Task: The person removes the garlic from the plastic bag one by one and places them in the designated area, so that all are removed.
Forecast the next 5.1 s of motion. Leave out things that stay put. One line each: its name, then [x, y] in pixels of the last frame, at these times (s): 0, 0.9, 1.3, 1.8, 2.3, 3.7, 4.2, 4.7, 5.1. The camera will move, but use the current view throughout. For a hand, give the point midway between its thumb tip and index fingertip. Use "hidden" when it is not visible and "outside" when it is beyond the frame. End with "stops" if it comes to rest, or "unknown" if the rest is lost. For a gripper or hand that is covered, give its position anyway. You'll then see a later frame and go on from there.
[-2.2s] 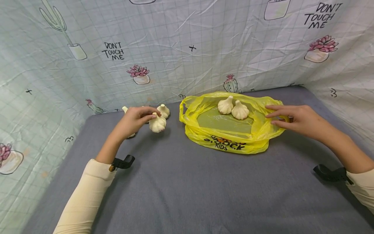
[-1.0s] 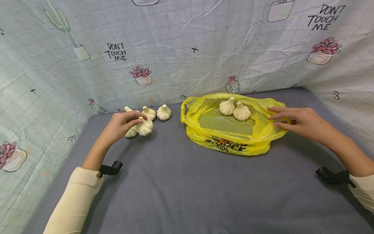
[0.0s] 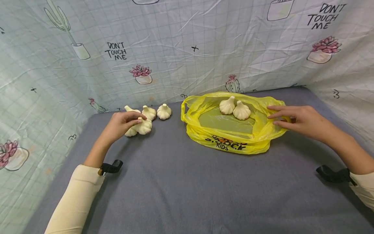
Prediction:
left hand: [142, 120] [142, 120] [144, 121] [144, 119] [144, 120] [150, 115] [160, 112] [173, 109] [187, 105]

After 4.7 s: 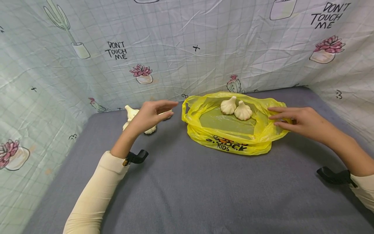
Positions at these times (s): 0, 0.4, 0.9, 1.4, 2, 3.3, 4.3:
left hand: [174, 109] [188, 105] [207, 103] [223, 99] [236, 101] [251, 106] [253, 105]

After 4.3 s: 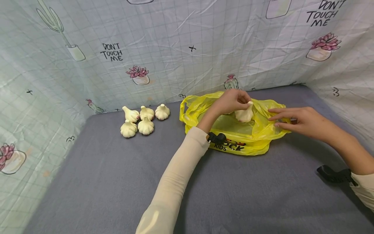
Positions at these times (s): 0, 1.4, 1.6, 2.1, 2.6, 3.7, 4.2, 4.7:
white garlic bulb: [244, 114] [222, 115] [217, 115] [213, 115] [208, 116] [202, 117] [193, 119] [185, 121]
left hand: [250, 105] [230, 106] [226, 107] [220, 108] [215, 108] [208, 109] [198, 111] [189, 113]

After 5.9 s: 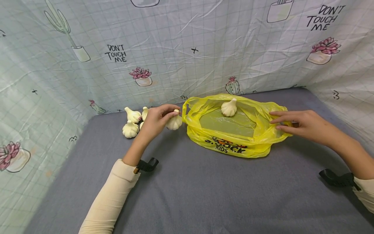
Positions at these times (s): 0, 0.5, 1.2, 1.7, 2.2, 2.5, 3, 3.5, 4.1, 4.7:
white garlic bulb: [174, 121] [170, 120] [166, 121] [165, 122] stops
left hand: [178, 111] [173, 111] [168, 113] [167, 115] stops

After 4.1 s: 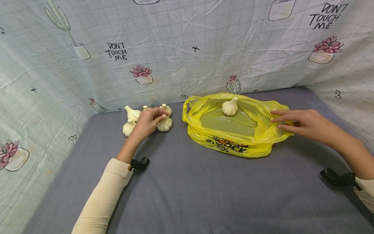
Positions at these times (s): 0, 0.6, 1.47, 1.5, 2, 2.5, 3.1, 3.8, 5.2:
left hand: [165, 116] [166, 115] [171, 110] [171, 111] [183, 110] [205, 107] [225, 102] [234, 96] [236, 98]

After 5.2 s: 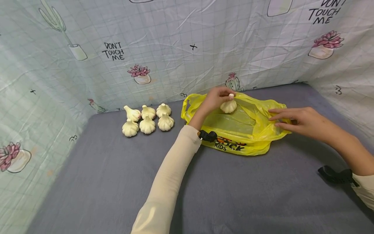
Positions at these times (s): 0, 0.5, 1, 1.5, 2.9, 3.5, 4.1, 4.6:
white garlic bulb: [228, 105] [221, 103] [209, 107] [200, 111] [176, 119] [170, 121] [163, 125] [159, 128]
left hand: [234, 96] [227, 94] [214, 98] [205, 102] [180, 110] [173, 112] [166, 116] [161, 119]

